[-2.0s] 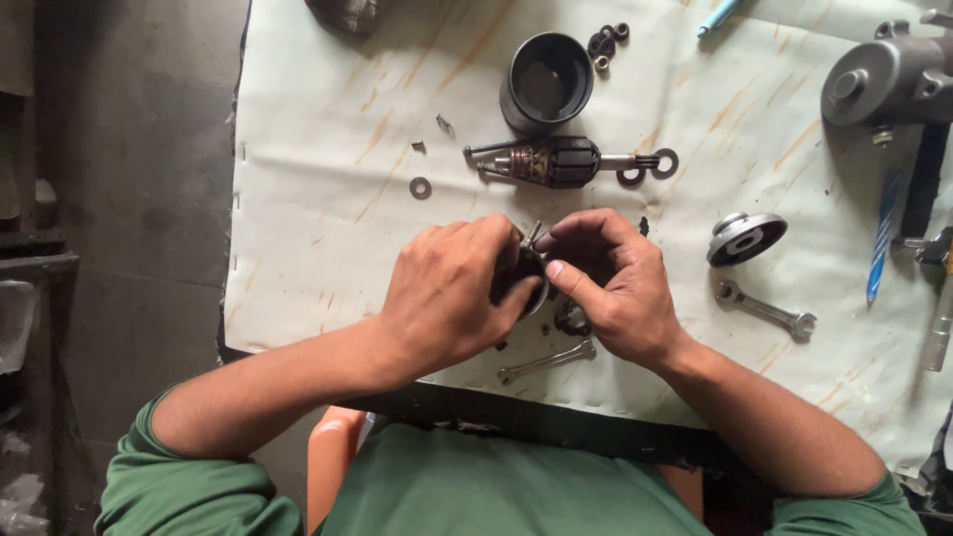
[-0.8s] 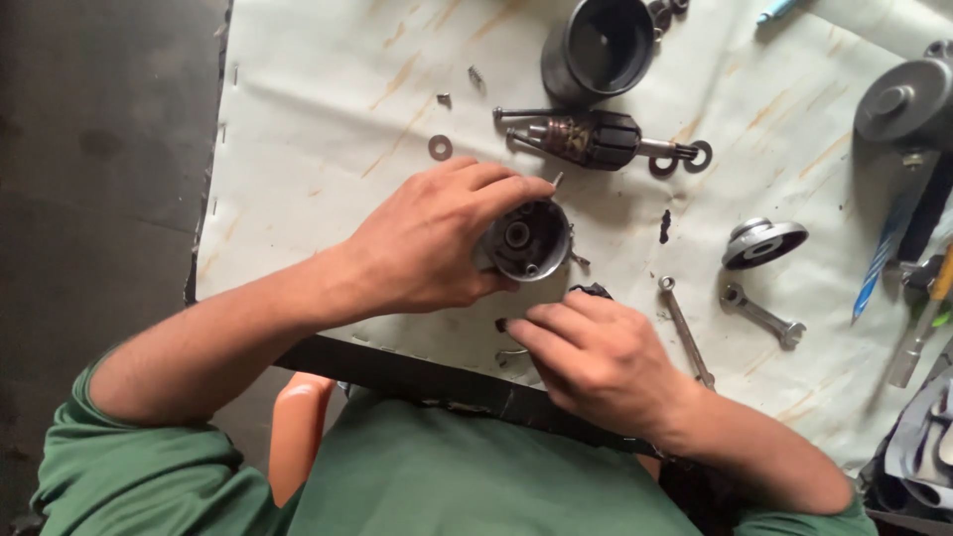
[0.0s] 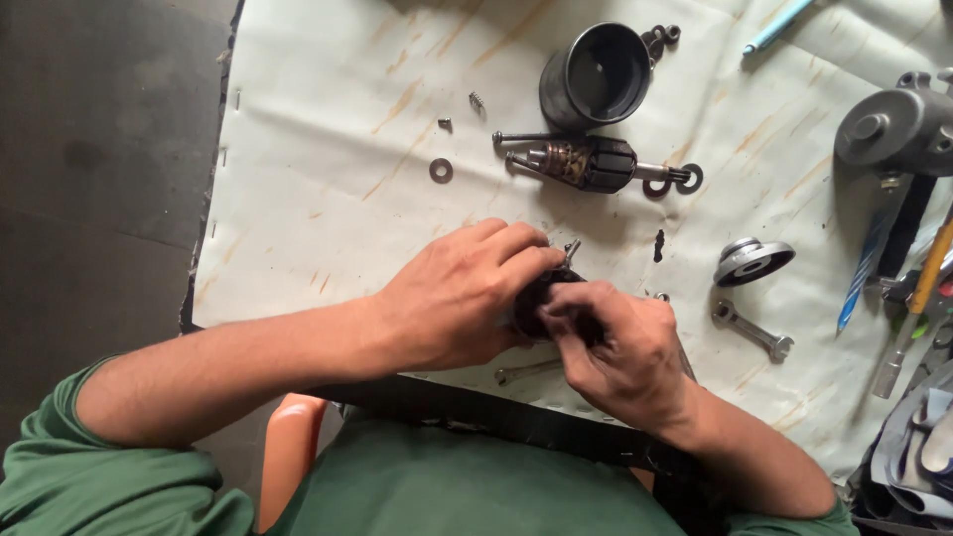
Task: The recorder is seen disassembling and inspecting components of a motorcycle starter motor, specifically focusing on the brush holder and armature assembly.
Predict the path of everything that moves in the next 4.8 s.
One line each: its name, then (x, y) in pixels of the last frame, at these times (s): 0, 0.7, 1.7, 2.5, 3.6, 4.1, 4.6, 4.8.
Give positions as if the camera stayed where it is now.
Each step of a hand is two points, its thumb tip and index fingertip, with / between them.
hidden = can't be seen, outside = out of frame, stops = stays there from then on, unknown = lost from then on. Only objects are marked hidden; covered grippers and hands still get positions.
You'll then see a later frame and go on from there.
round metal motor end housing: (542, 301) (545, 296) (549, 296) (548, 246) (543, 307) (546, 326) stops
black plastic brush holder ring: (606, 333) (606, 333) (606, 333) (606, 333) (619, 356) (549, 329) stops
left hand: (524, 340)/(558, 257) (529, 325)/(562, 252) (523, 331)/(564, 249) (536, 292)/(556, 186) (527, 343)/(558, 259) (521, 364)/(566, 289) stops
right hand: (551, 316)/(558, 301) (537, 305)/(566, 298) (569, 343)/(537, 305) (673, 338)/(674, 321) (633, 374)/(639, 324) (577, 357)/(564, 318) (581, 356)/(571, 324) (587, 346)/(571, 320)

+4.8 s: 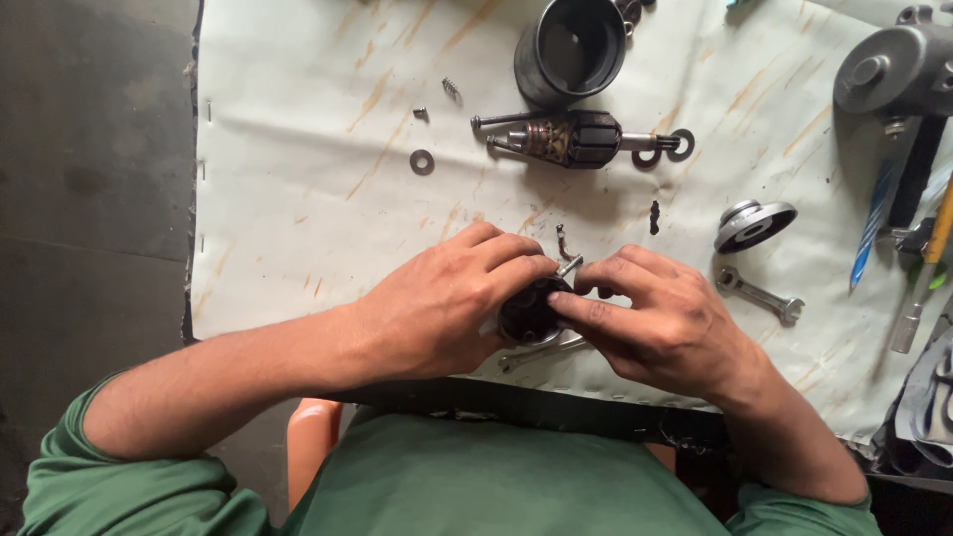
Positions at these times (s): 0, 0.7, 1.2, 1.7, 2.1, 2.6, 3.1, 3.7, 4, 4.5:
round metal motor end housing: (532, 305) (535, 304) (537, 304) (541, 283) (553, 293) (552, 286) stops
black plastic brush holder ring: (533, 310) (536, 306) (542, 303) (549, 282) (566, 291) (604, 300) (616, 304) (557, 285) stops
left hand: (510, 344)/(552, 264) (530, 324)/(547, 261) (528, 310)/(547, 260) (542, 307)/(551, 245) (537, 337)/(564, 246) (535, 331)/(560, 239) (526, 328)/(552, 238) (523, 329)/(553, 236) (526, 332)/(550, 239) (544, 336)/(549, 240)
right hand: (576, 322)/(554, 298) (559, 302)/(570, 281) (560, 315)/(564, 288) (581, 287)/(580, 267) (589, 297)/(592, 268) (614, 281)/(610, 271) (621, 285)/(611, 278) (579, 278)/(585, 259) (575, 274)/(585, 255) (571, 277)/(588, 264)

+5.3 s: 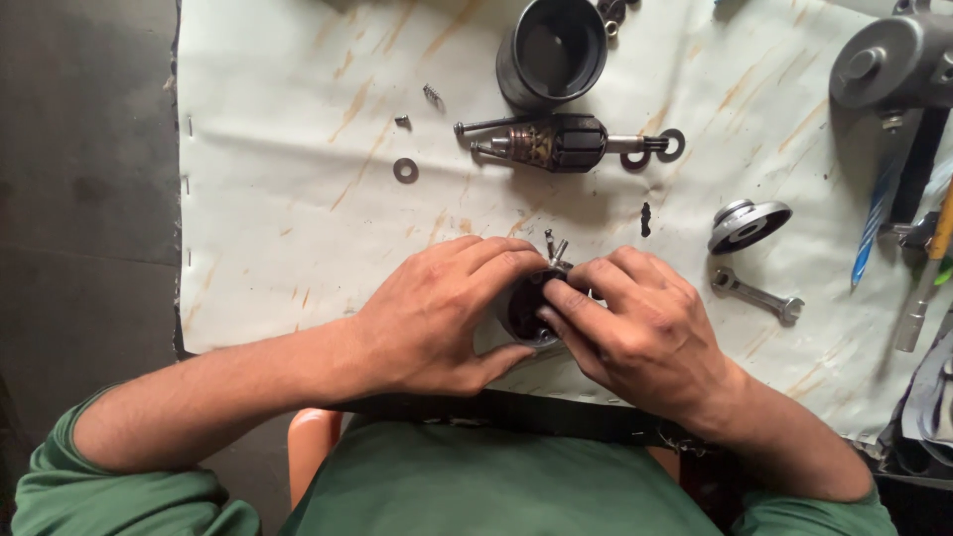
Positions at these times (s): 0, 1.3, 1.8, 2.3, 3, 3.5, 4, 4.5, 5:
round metal motor end housing: (533, 305) (544, 313) (545, 324) (534, 317) (533, 324) (540, 300) (547, 301) (550, 286) (532, 250)
black plastic brush holder ring: (536, 305) (550, 307) (546, 316) (537, 311) (536, 320) (542, 305) (549, 302) (553, 286) (538, 252)
left hand: (527, 351)/(540, 264) (535, 305)/(538, 271) (521, 303)/(522, 287) (513, 298)/(519, 265) (525, 307)/(520, 264) (524, 308)/(539, 250) (532, 326)/(543, 231) (528, 291)/(563, 233) (523, 283)/(529, 194)
right hand: (551, 310)/(549, 284) (558, 307)/(563, 280) (567, 315)/(553, 289) (563, 307)/(548, 284) (555, 321)/(557, 290) (562, 304)/(577, 266) (572, 303)/(599, 273) (589, 287)/(605, 246) (593, 350)/(578, 333)

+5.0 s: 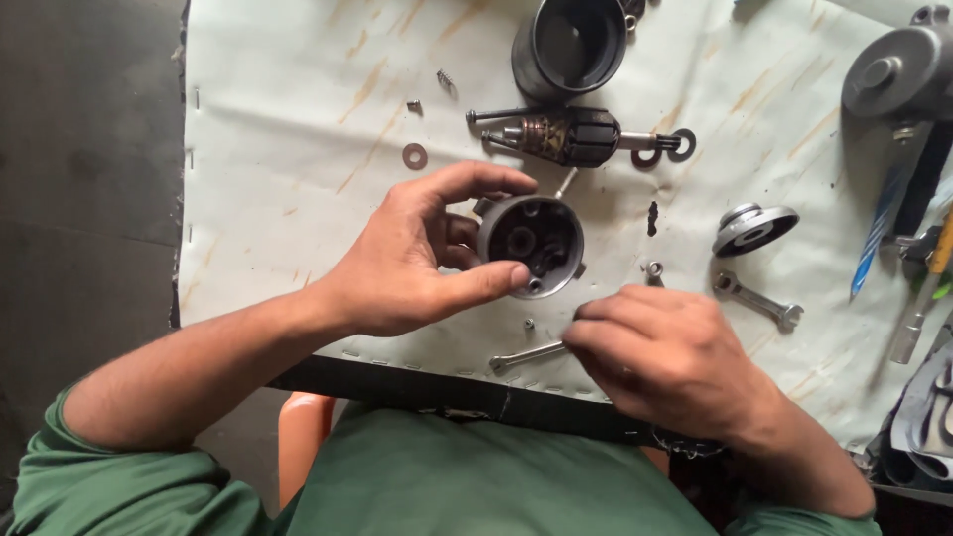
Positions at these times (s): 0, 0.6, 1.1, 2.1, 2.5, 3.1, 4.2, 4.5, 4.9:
round metal motor end housing: (530, 246) (544, 258) (543, 262) (526, 298) (530, 303) stops
black plastic brush holder ring: (536, 247) (547, 260) (546, 263) (530, 301) (535, 306) (535, 311) stops
carbon brush with copper lead: (552, 234) (552, 234) (552, 234) (552, 234) (552, 234) (547, 246) (539, 324) (539, 325) hidden
left hand: (520, 278)/(530, 189) (527, 303)/(543, 208) (526, 310)/(541, 213) (513, 342)/(541, 260) (511, 345)/(551, 263) (497, 352)/(543, 269) (481, 332)/(515, 298) (492, 336)/(522, 290) (498, 347)/(513, 293)
right hand: (583, 350)/(570, 331) (556, 394)/(542, 374) (615, 364)/(617, 348) (580, 333)/(540, 317) (598, 263)/(600, 246) (569, 260)/(570, 237) (549, 335)/(557, 317) (549, 333)/(557, 318) (575, 338)/(572, 306)

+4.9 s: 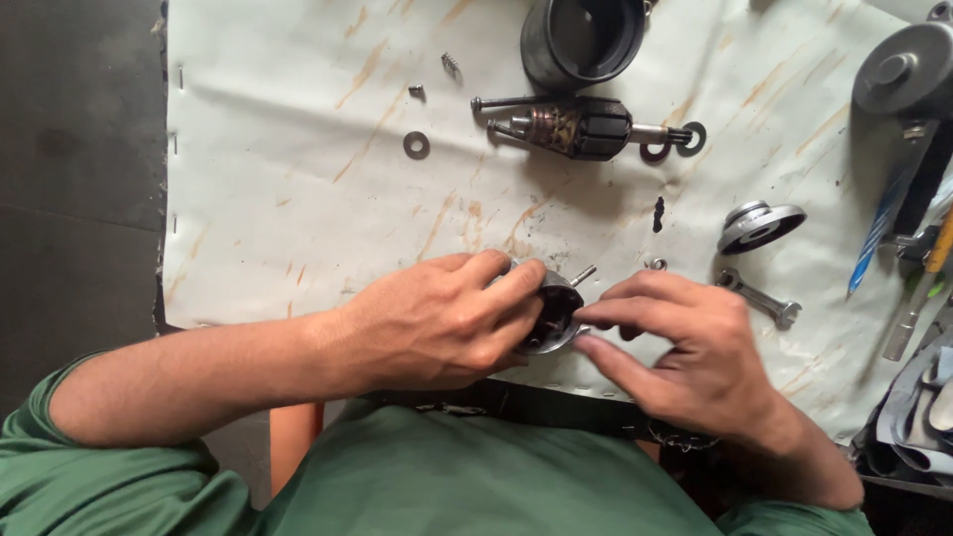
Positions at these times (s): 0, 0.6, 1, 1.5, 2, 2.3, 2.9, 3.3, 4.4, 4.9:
left hand: (506, 352)/(522, 297) (537, 352)/(515, 310) (526, 371)/(511, 308) (516, 361)/(509, 302) (538, 343)/(512, 314) (515, 323)/(511, 308) (514, 393)/(543, 357) (519, 378)/(542, 346) (541, 398)/(557, 373) (542, 381)/(566, 369)
right hand: (585, 344)/(583, 312) (594, 309)/(578, 287) (566, 317)/(567, 300) (564, 310)/(551, 294) (603, 293)/(607, 288) (592, 315)/(592, 300) (581, 322)/(588, 319) (573, 335)/(585, 332) (570, 364)/(561, 348) (575, 383)/(585, 378)

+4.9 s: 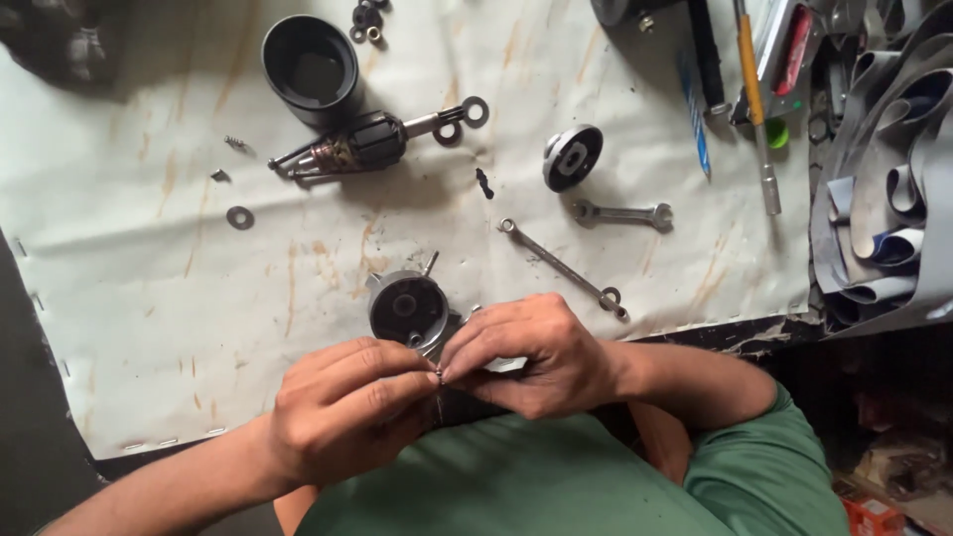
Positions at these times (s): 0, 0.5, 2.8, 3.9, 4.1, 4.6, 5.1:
round metal motor end housing: (408, 310) (408, 310) (408, 310) (389, 268) (390, 273) stops
black plastic brush holder ring: (408, 313) (408, 313) (408, 313) (393, 269) (395, 273) (397, 278) (396, 280)
small metal screw: (439, 372) hidden (387, 232) hidden hidden hidden hidden
left hand: (430, 392)/(428, 374) (404, 350)/(394, 331) (382, 253)/(378, 233) (356, 278)/(350, 250) (358, 281)/(355, 253) (355, 288)/(355, 267) (355, 291)/(346, 279)
right hand: (461, 382)/(456, 375) (478, 342)/(474, 325) (534, 414)/(528, 395) (507, 329)/(512, 304) (512, 338)/(499, 306) (500, 339)/(514, 316) (493, 340)/(515, 325)

